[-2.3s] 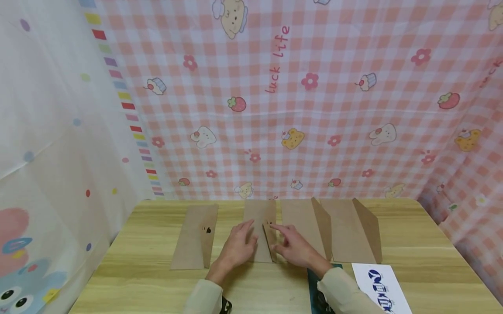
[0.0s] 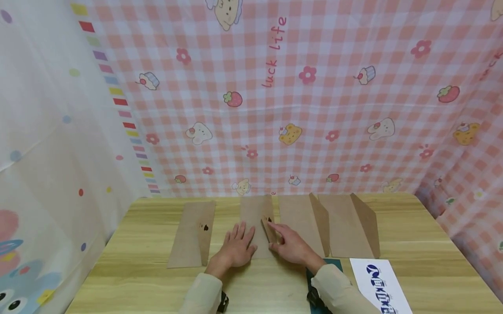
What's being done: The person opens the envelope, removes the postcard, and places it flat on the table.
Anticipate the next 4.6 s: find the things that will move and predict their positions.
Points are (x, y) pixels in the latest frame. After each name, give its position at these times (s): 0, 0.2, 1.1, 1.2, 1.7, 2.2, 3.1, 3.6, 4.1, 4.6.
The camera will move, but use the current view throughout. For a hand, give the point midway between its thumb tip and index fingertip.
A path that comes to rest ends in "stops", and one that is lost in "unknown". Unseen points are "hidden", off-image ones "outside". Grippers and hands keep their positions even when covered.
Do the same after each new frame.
right hand: (266, 229) (267, 230) (268, 230) (268, 230) (271, 227) (272, 228) (278, 227) stops

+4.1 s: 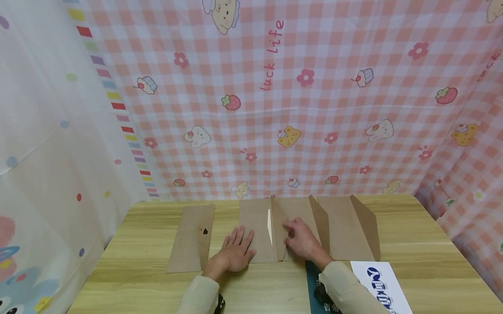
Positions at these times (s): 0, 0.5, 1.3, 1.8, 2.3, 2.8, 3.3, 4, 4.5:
right hand: (282, 229) (278, 229) (273, 221) stops

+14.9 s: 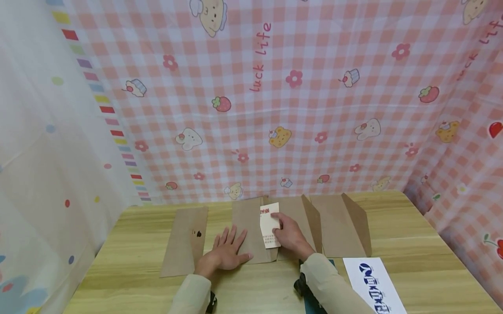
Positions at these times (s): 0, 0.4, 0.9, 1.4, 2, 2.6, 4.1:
right hand: (271, 219) (271, 219) (273, 219) (274, 219) (274, 219) (277, 220) (282, 218)

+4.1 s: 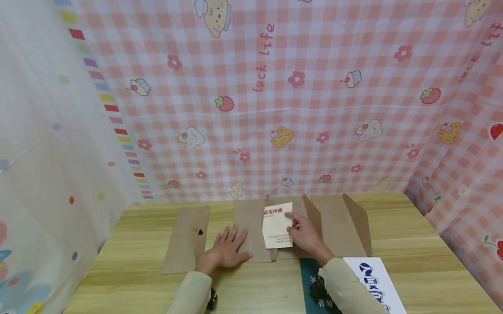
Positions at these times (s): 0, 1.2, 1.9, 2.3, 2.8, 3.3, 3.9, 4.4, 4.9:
cream postcard with red text: (277, 226) (286, 224) (286, 225) (286, 227) (287, 230) (288, 235) (286, 241) (286, 244) (286, 248)
right hand: (283, 218) (292, 216) (293, 216) (293, 219) (293, 222) (294, 227) (293, 233) (292, 235) (292, 237)

